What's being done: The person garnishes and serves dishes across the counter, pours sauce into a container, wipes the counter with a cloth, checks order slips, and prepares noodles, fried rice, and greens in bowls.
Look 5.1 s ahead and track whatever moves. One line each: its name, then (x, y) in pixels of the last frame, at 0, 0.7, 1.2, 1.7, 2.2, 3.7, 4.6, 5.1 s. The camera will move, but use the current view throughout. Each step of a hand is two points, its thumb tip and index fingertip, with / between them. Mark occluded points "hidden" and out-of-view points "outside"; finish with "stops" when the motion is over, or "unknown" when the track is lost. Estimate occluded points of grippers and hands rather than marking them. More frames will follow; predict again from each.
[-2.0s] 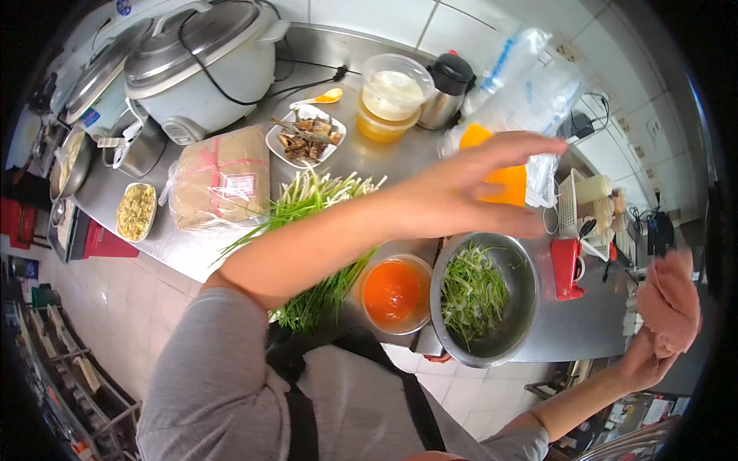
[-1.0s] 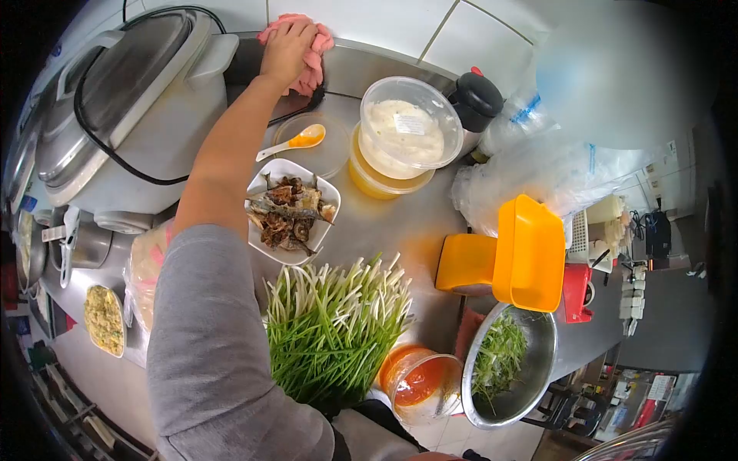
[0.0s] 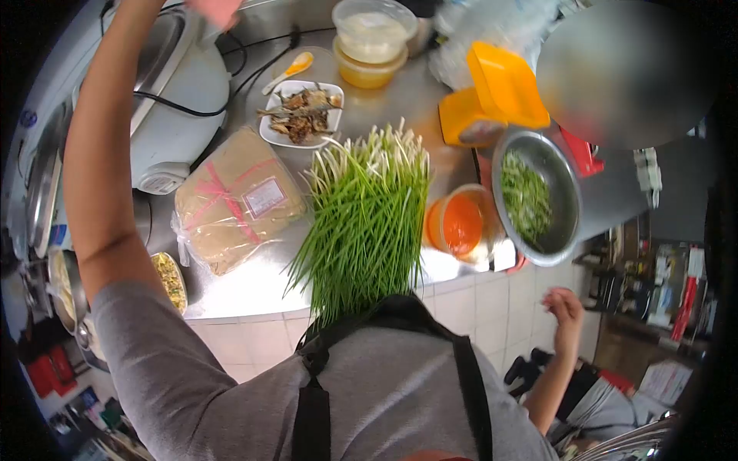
pink cloth: (217, 12) (414, 105) stops
clear tub of orange sauce: (464, 224) (465, 229) (457, 275) (114, 313) (56, 309) (31, 254) hidden hidden
microwave door: hidden hidden hidden (36, 269) (36, 269) (38, 299) (39, 254) (39, 254)
microwave timer knob: hidden hidden hidden hidden (34, 293) hidden (51, 251) (50, 251)
left hand: outside (355, 158)/(344, 119) (125, 399)/(123, 394) (82, 361)/(79, 355) (41, 317)/(37, 315) (43, 320)/(40, 319) (47, 253)/(54, 248) (50, 250)/(56, 250)
right hand: (541, 298)/(536, 294) (496, 258)/(494, 252) (494, 289)/(486, 280) (129, 350)/(125, 336) (52, 315)/(53, 309) (39, 265)/(40, 257) (41, 310)/(41, 304) (64, 313)/(68, 306)

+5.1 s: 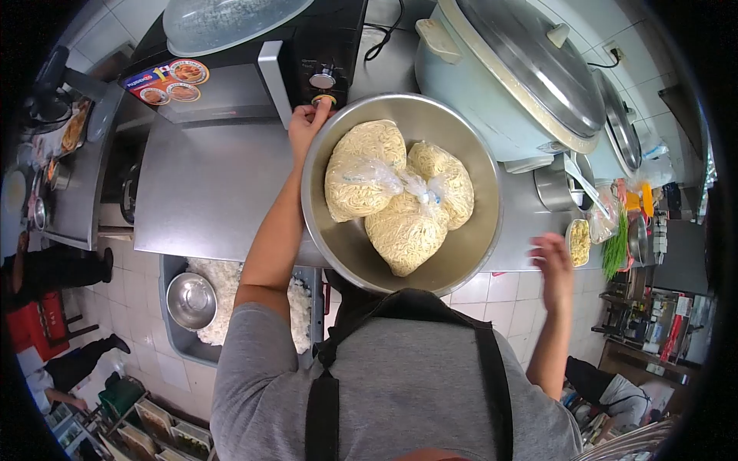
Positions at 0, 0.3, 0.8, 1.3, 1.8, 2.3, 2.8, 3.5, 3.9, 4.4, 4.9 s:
steel bowl of bagged noodles: (401, 195) (403, 198) (417, 213) (428, 211) (457, 206) stops
white square bowl of fried rice: (579, 242) (579, 242) (579, 242) (579, 242) (579, 242) (577, 241) (608, 286) (634, 331) (636, 308) (644, 270) (647, 250)
left hand: (327, 99)/(321, 112) (331, 101)/(318, 111) (335, 106)/(318, 109) (263, 210)/(247, 195) (556, 267)/(551, 248) (571, 247)/(566, 241) (611, 284)/(608, 280) (639, 319)/(635, 318) (631, 269)/(636, 265) (631, 263)/(635, 256) (633, 258)/(634, 254)
right hand: (546, 245)/(542, 236) (478, 256)/(485, 249) (487, 276)/(492, 266) (490, 268)/(492, 250) (560, 335)/(563, 333) (568, 364)/(572, 360) (619, 322)/(615, 316) (637, 343)/(632, 334) (643, 318)/(637, 310) (651, 279)/(645, 273) (654, 259)/(647, 256)

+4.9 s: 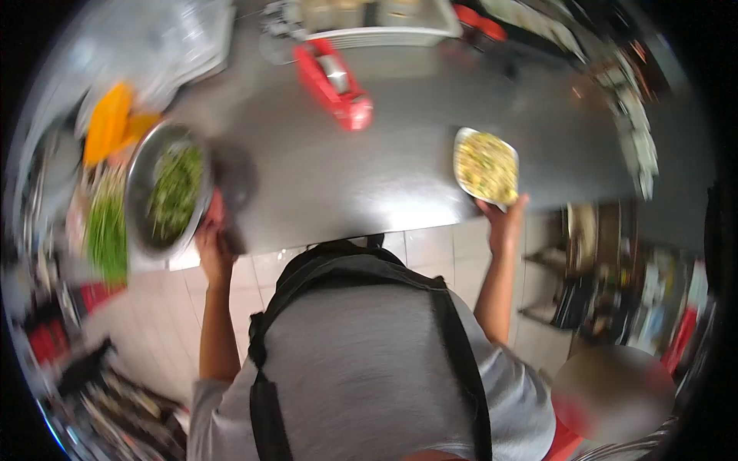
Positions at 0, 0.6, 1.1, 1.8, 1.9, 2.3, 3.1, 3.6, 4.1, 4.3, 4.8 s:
white square bowl of fried rice: (485, 167) (498, 156) (498, 156) (498, 156) (498, 156) (498, 156) (539, 144) (605, 125) (605, 125) (605, 125) (585, 129)
pink cloth: (216, 210) (221, 227) (191, 192) (207, 315) (230, 307) (328, 209) (307, 204) stops
steel bowl of greens: (168, 190) (173, 187) (201, 197) (206, 174) stops
white rice paddle: hidden hidden hidden hidden hidden hidden (596, 56) (593, 52) (608, 104) (578, 98) (576, 110)
left hand: (222, 233)/(219, 224) (222, 231)/(218, 223) (220, 223)/(210, 199) (183, 288)/(183, 285) (206, 288)/(205, 282) (330, 222)/(335, 202) (511, 143)/(504, 142) (562, 142)/(552, 137) (603, 117)/(594, 107) (571, 115)/(563, 101) (558, 120)/(564, 111)
right hand: (526, 195)/(501, 185) (247, 193)/(246, 181) (272, 214)/(287, 180) (277, 193)/(279, 176) (313, 211)/(316, 193) (532, 234)/(520, 232) (585, 137)/(593, 131) (596, 57)/(597, 54) (597, 140)/(603, 135) (597, 147)/(601, 137) (600, 132)/(585, 117)

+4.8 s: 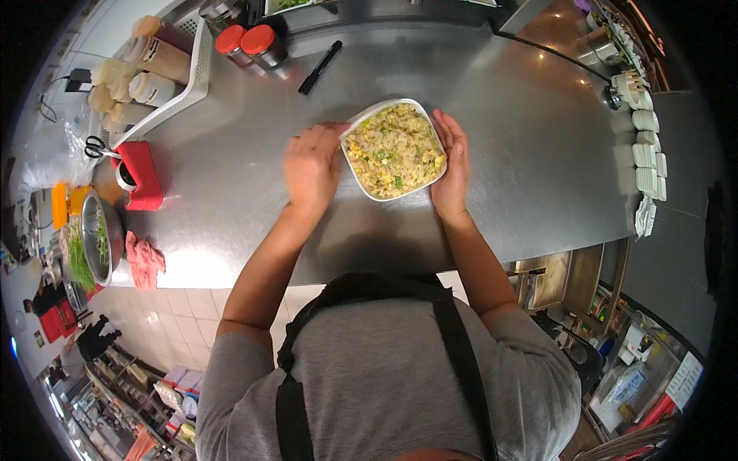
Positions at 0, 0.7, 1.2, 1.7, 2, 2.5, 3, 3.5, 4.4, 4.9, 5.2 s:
white square bowl of fried rice: (393, 150) (397, 153) (394, 153) (393, 154) (398, 163) (405, 176) (404, 183) (404, 186) (407, 190) (404, 180) (404, 180)
white rice paddle: (360, 119) (384, 124) (351, 138) (359, 138) (365, 146) (373, 169) (373, 174) (366, 194) (383, 200) (404, 179) (496, 49)
left hand: (334, 145)/(344, 126) (346, 141)/(366, 127) (313, 179)/(330, 156) (320, 170)/(338, 149) (337, 185)/(353, 163) (342, 209)/(361, 181) (342, 210)/(361, 183) (338, 238)/(354, 208) (361, 249)/(374, 216) (399, 238)/(393, 207) (401, 220)/(376, 169)
right hand: (463, 143)/(445, 115) (470, 135)/(447, 109) (405, 98)/(401, 98) (413, 104)/(410, 103) (437, 125)/(431, 122) (456, 193)/(450, 171) (466, 178)/(456, 167) (458, 186)/(446, 178) (429, 235)/(427, 220) (409, 258)/(400, 232) (465, 93)/(453, 95)

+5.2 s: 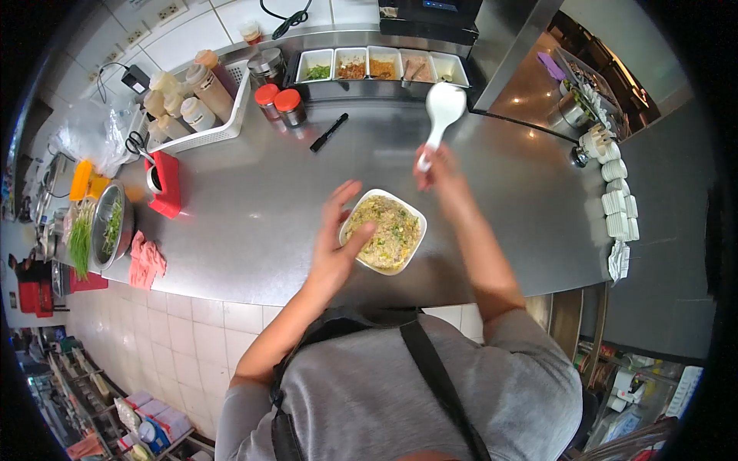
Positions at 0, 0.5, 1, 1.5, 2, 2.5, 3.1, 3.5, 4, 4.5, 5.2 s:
pink cloth: (145, 260) (145, 260) (151, 266) (129, 282) (129, 282) (129, 282) (129, 282) (129, 282) (129, 282) hidden hidden
steel bowl of greens: (111, 226) (111, 226) (111, 226) (111, 226) (110, 245) (104, 325) (129, 355) (235, 456) outside outside outside
left hand: (368, 227)/(354, 191) (202, 304)/(196, 291) (179, 259)/(172, 250) (138, 372)/(132, 367) (116, 356)/(112, 351) (102, 303)/(90, 283) (150, 357)/(153, 348) (265, 457)/(268, 452) outside outside outside
right hand: (424, 151)/(416, 153) (463, 100)/(460, 106) (305, 273)/(306, 263) (115, 240)/(118, 237) (118, 252)/(121, 246) (111, 328)/(110, 323) (150, 391)/(152, 391) outside outside outside outside

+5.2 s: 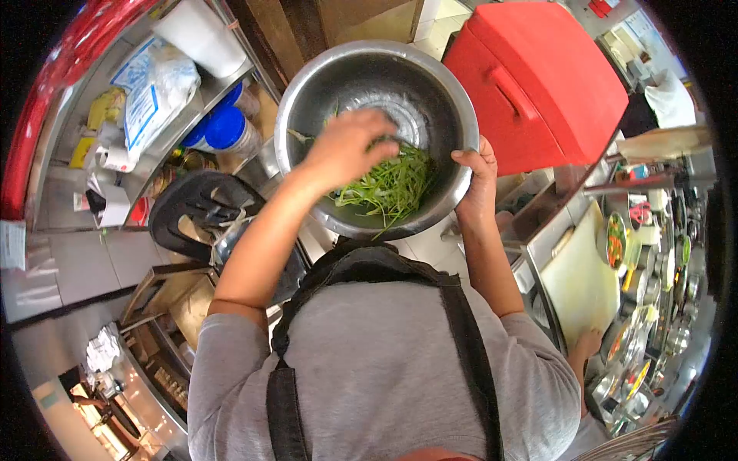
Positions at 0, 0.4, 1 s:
steel bowl of greens: (376, 141) outside (583, 39)
left hand: (396, 152)/(394, 132) (414, 27)/(421, 23) outside
right hand: (455, 150)/(469, 153) (459, 4)/(465, 2) (613, 40)/(614, 47)

